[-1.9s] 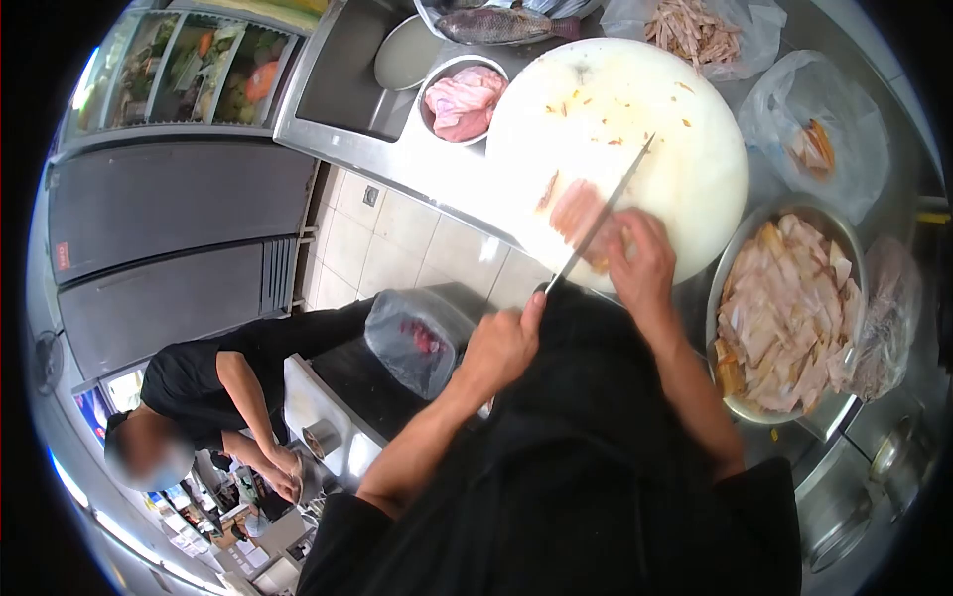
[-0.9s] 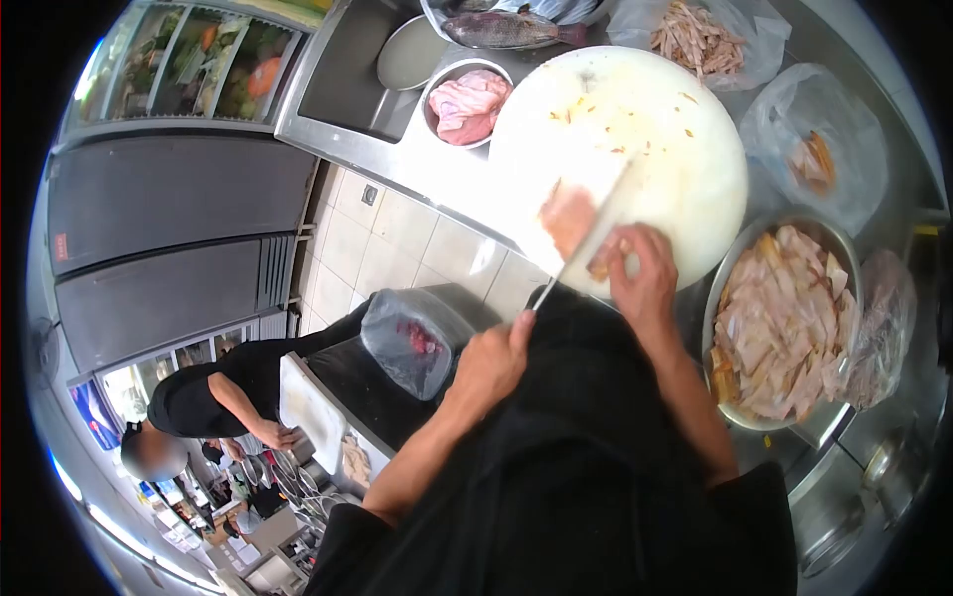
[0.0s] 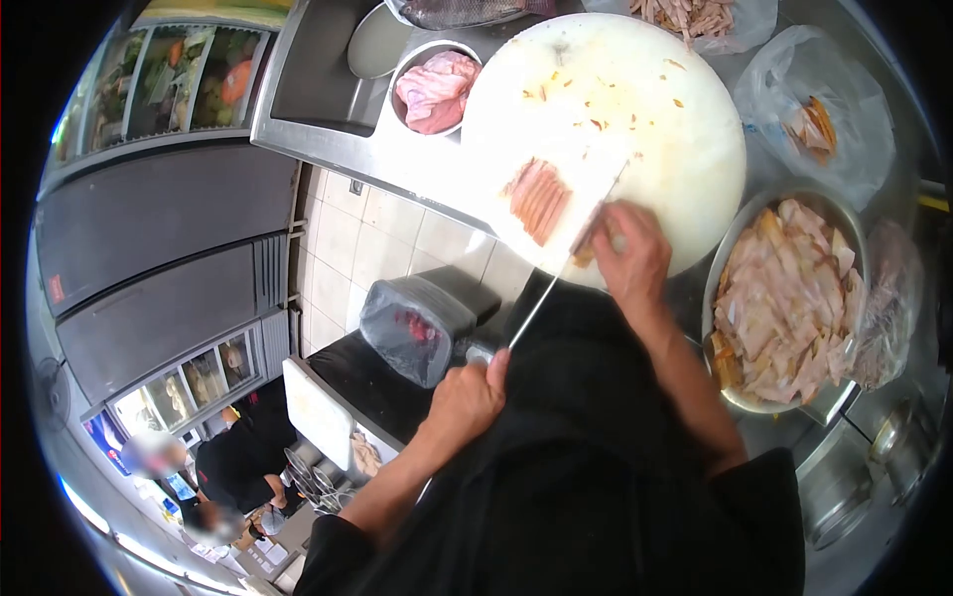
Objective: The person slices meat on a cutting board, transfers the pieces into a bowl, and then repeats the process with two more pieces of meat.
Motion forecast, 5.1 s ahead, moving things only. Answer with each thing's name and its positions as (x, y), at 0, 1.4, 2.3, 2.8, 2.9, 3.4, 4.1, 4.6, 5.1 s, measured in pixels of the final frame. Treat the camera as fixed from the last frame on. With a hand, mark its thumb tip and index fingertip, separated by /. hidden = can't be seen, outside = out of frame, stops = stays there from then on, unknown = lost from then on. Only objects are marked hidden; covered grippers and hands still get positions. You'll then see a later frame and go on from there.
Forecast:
yellow-handled knife: (542, 299) (546, 293) (537, 288) (523, 273) (535, 288) (549, 277) (556, 274) (559, 283) (526, 326)
left hand: (501, 352)/(485, 378) (506, 345)/(490, 375) (495, 343)/(483, 371) (479, 336)/(471, 369) (489, 344)/(477, 376) (504, 325)/(490, 355) (512, 324)/(498, 352) (514, 334)/(497, 357) (481, 378)/(464, 400)
right hand: (603, 225)/(607, 212) (607, 229)/(608, 215) (487, 195)/(485, 127) (612, 230)/(603, 213) (611, 240)/(606, 225) (605, 239)/(604, 224) (616, 240)/(613, 231) (621, 241)/(616, 234) (625, 246)/(620, 238)

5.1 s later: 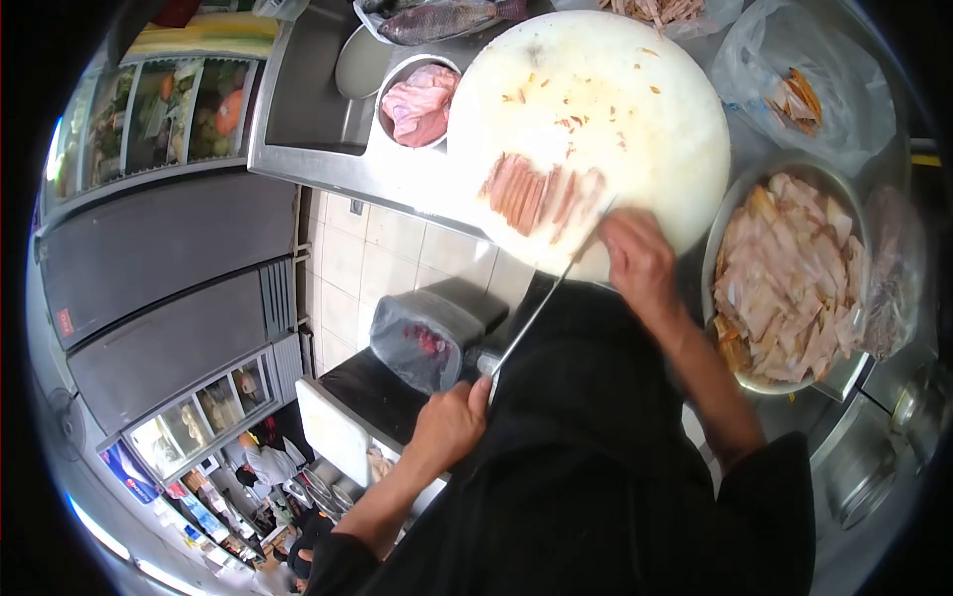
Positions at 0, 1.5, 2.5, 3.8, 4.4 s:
yellow-handled knife: (526, 326) (514, 280) (546, 63) (474, 239) (496, 228)
reddish-brown piece of meat: (542, 200) (595, 162) outside hidden hidden
left hand: (484, 380)/(470, 404) (477, 290)/(467, 344) (509, 75)/(518, 138) (421, 276)/(434, 328) (451, 277)/(462, 325)
right hand: (615, 237)/(609, 229) (573, 163)/(592, 135) outside (267, 133)/(258, 97) (858, 322)/(869, 304)

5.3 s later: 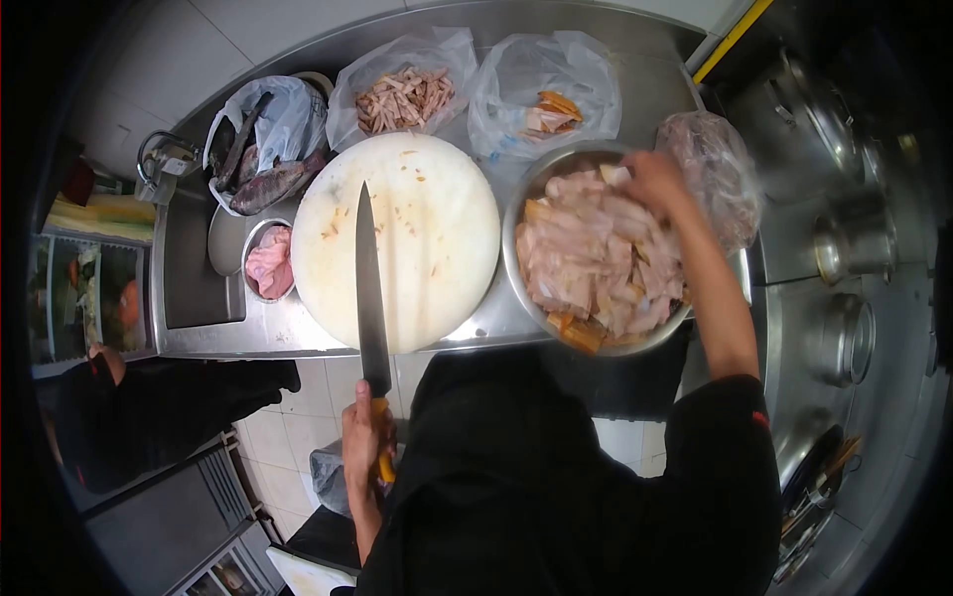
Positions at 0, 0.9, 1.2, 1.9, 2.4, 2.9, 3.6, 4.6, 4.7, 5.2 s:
yellow-handled knife: (372, 325) (357, 327) (346, 331) (337, 326) (331, 339) (333, 330) (321, 362) (344, 387) (348, 393) (354, 384)
pale oblong piece of meat: hidden hidden (633, 150) (474, 201) (442, 236) stops
flat pink piece of meat: hidden hidden hidden hidden hidden (627, 142) (389, 282) (364, 308) stops
left hand: (358, 380)/(385, 419) (345, 379)/(374, 419) (334, 383)/(369, 424) (325, 378)/(360, 417) (322, 390)/(357, 427) (323, 383)/(356, 421) (317, 406)/(351, 445) (330, 440)/(346, 469) (333, 445)/(347, 475) (340, 439)/(351, 467)
right hand: (623, 186)/(629, 169) (617, 178)/(630, 161) (629, 158)/(643, 149) (490, 176)/(495, 184) (625, 178)/(627, 174) (627, 128)/(628, 125) (394, 265)/(393, 243) (371, 311)/(358, 297) stops

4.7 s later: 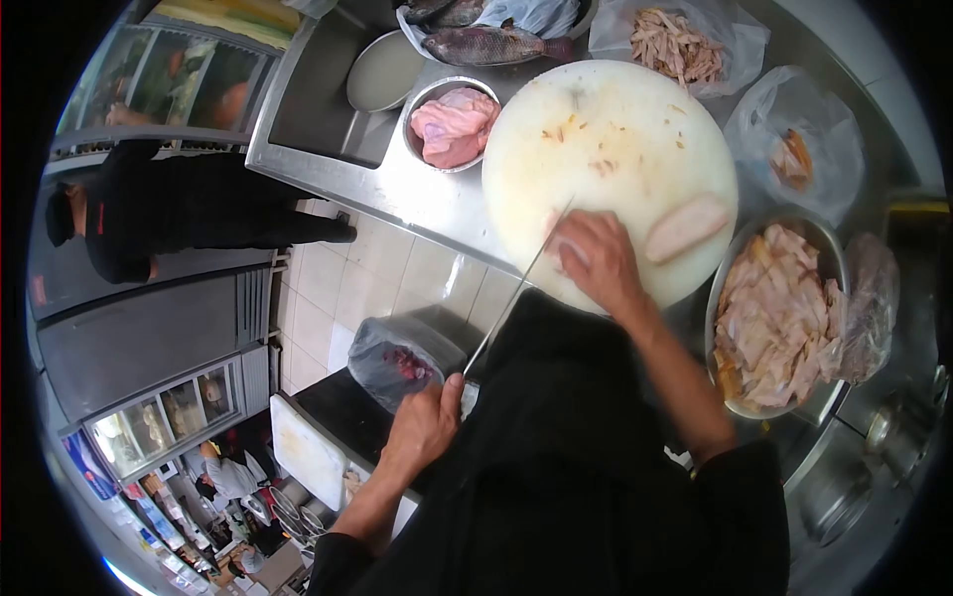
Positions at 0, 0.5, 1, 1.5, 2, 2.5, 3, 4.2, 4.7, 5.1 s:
yellow-handled knife: (496, 322) (508, 317) (509, 325) (513, 335) (527, 325) (533, 324) (524, 349) (535, 338) (547, 321) (565, 291)
left hand: (456, 375)/(445, 405) (468, 374)/(457, 401) (470, 385)/(459, 413) (482, 389)/(469, 412) (490, 385)/(476, 413) (499, 385)/(486, 416) (490, 406)/(478, 432) (495, 399)/(479, 427) (509, 377)/(489, 406) (527, 342)/(507, 372)
right hand: (568, 249)/(563, 227) (571, 250)/(568, 235) (573, 249)/(574, 236) (587, 248)/(583, 239) (590, 254)/(589, 245) (594, 255)/(592, 244) (596, 259)/(596, 249) (606, 264)/(607, 258) stops

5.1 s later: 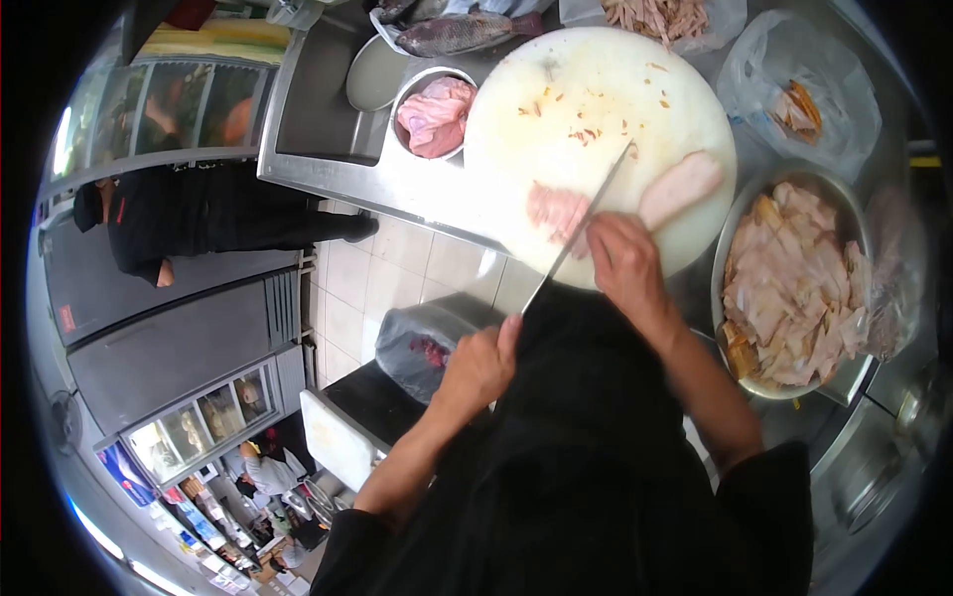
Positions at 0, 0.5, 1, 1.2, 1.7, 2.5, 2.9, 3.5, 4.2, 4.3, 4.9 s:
yellow-handled knife: (554, 268) (522, 333) (530, 282) (492, 271) (453, 283) (524, 196) (543, 106) (490, 184) (434, 267) (432, 268) (440, 277)
pale oblong piece of meat: (681, 189) (681, 189) (681, 189) (681, 189) (681, 189) (681, 189) (681, 189) (671, 192) (611, 216) (613, 213) (557, 187)
flat pink piece of meat: (561, 213) (562, 213) (559, 213) (556, 212) (554, 212) (607, 79) outside hidden hidden hidden hidden
left hand: (515, 322)/(502, 354) (482, 383)/(472, 416) (490, 335)/(484, 368) (452, 330)/(458, 368) (414, 308)/(422, 361) (484, 206)/(474, 275) (501, 126)/(499, 203) (442, 231)/(460, 297) (404, 304)/(426, 352) (403, 308)/(425, 352) (411, 317)/(429, 363)
right hand: (597, 239)/(595, 231) (600, 237)/(600, 231) (589, 237)/(589, 219) (594, 200)/(592, 173) (577, 209)/(593, 184) (586, 72)/(583, 62) outside (668, 177)/(703, 168) (639, 194)/(674, 179) (625, 199)/(668, 200) (563, 211)/(566, 170)

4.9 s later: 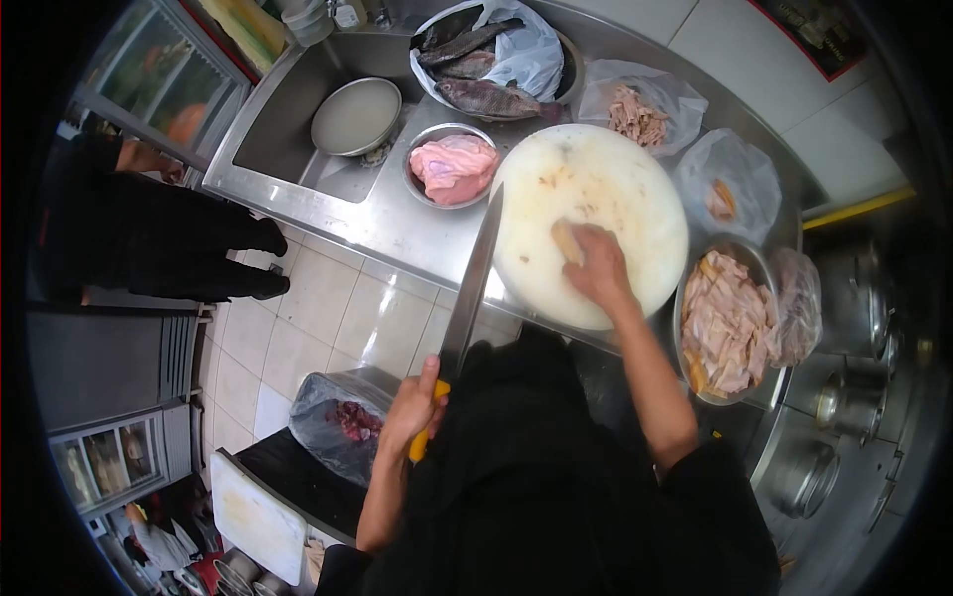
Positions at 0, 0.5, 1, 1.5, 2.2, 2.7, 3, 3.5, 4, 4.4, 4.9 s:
yellow-handled knife: (465, 313) (484, 320) (482, 332) (484, 343) (490, 328) (500, 316) (500, 319) (518, 302) (516, 312) (519, 308) (502, 314)
pale oblong piece of meat: (570, 244) (584, 267) (554, 253) (553, 254) (553, 254) (555, 255) (553, 257) (554, 261) (552, 267) (565, 272) (563, 277)
left hand: (431, 352)/(438, 406) (444, 357)/(444, 414) (443, 364)/(446, 421) (446, 370)/(450, 425) (452, 349)/(445, 399) (467, 328)/(458, 381) (466, 329)/(456, 379) (490, 304)/(479, 355) (487, 315)/(474, 364) (487, 314)/(478, 364) (466, 331)/(457, 377)
right hand: (573, 264)/(574, 232) (585, 264)/(601, 250) (545, 260)/(555, 234) (545, 258)/(554, 233) (548, 260)/(555, 235) (551, 261)/(555, 237) (554, 263)/(555, 240) (552, 265)/(554, 241) (550, 272)/(549, 246) (586, 289)/(582, 258) (585, 290)/(580, 265)

